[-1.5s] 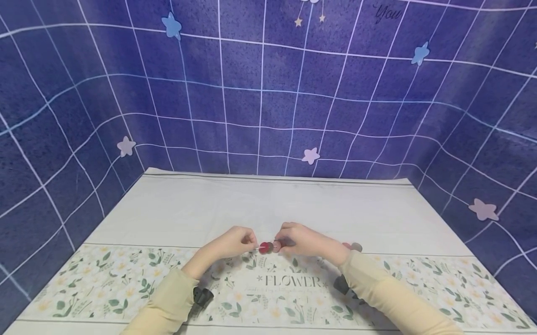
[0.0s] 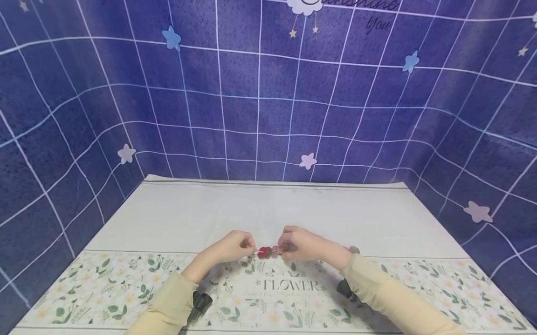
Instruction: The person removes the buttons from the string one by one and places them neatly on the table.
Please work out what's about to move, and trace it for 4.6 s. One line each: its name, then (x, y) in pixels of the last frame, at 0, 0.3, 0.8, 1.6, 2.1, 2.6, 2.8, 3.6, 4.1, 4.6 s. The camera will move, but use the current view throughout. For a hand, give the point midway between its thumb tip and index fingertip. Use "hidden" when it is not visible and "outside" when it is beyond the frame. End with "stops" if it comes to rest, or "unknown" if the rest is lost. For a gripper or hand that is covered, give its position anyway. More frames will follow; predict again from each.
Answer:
pink button: (280, 249) (283, 250) (286, 249) (293, 247) (296, 247) (299, 246) (301, 247) (305, 247) stops
thin white string: (257, 252) (280, 251) stops
right hand: (276, 252) (278, 251) (282, 251) (286, 250) (291, 248) (294, 248) (295, 248) (299, 249) (302, 248) (304, 247)

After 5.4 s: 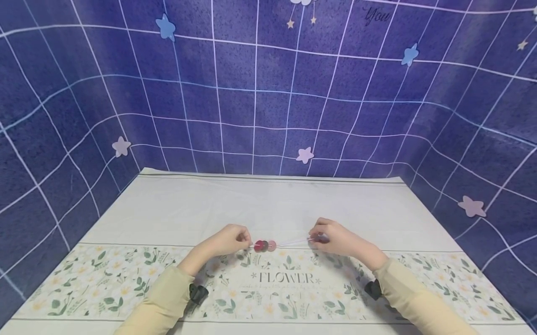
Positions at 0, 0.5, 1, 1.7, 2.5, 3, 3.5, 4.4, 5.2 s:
pink button: (310, 240) (313, 240) (316, 239) (321, 238) (326, 238) (329, 239) (332, 239) (337, 239) (344, 239)
right hand: (305, 241) (308, 241) (311, 240) (317, 239) (321, 238) (323, 238) (325, 239) (331, 239) (338, 239)

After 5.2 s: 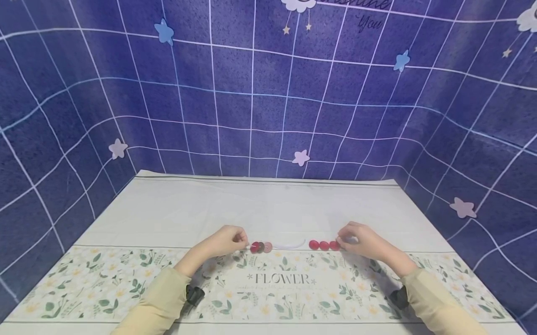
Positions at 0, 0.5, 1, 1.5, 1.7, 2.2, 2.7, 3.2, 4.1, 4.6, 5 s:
pink button: (339, 240) (343, 241) (347, 241) (350, 242) (351, 243) (352, 244) (352, 244) (351, 245) (352, 244) hidden hidden
right hand: (333, 240) (338, 242) (341, 242) (344, 243) (344, 243) (346, 245) (346, 246) (345, 246) (346, 242) (338, 238) (329, 237)

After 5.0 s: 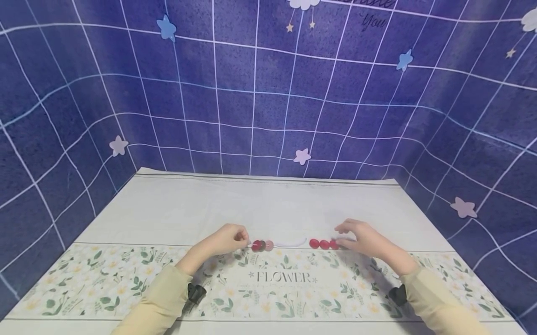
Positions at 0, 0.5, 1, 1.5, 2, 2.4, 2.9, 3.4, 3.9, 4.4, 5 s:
thin white string: (278, 245) (278, 245) (277, 245) (277, 245) (277, 245) (277, 245) (276, 245) (276, 245) (274, 245) (251, 245) (251, 244)
right hand: (331, 236) (322, 236) (312, 235) (305, 236) (298, 234) (292, 235) (286, 235) (277, 237) (270, 239) (261, 243) (259, 244)

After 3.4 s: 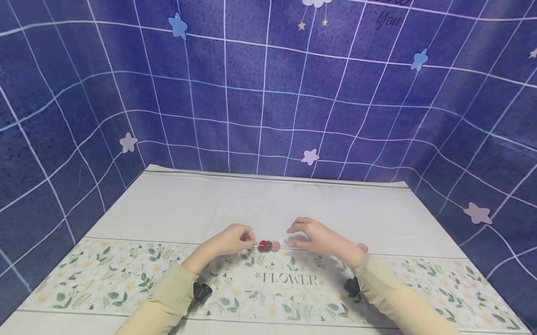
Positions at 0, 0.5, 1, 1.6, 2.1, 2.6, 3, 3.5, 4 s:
thin white string: (283, 246) (281, 245) (257, 245) (257, 245) (257, 245) (257, 246) (257, 246) (273, 245) (275, 246)
right hand: (284, 238) (277, 240) (268, 243) (266, 244) (264, 249) (265, 249) (266, 249) (272, 248) (276, 247)

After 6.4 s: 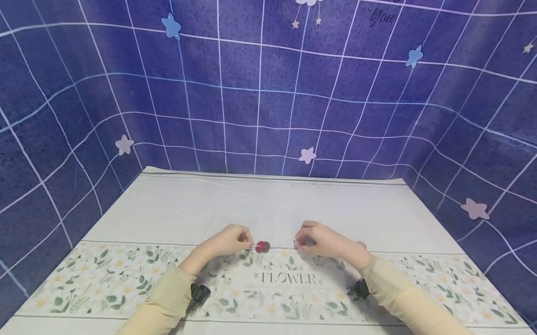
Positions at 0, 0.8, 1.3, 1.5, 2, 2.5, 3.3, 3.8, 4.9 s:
pink button: (297, 243) (303, 243) (306, 242) (308, 242) (310, 242) (312, 242) (317, 242) (321, 242) (329, 243)
right hand: (291, 245) (298, 245) (302, 246) (303, 245) (305, 243) (306, 244) (312, 245) (316, 245) (322, 244)

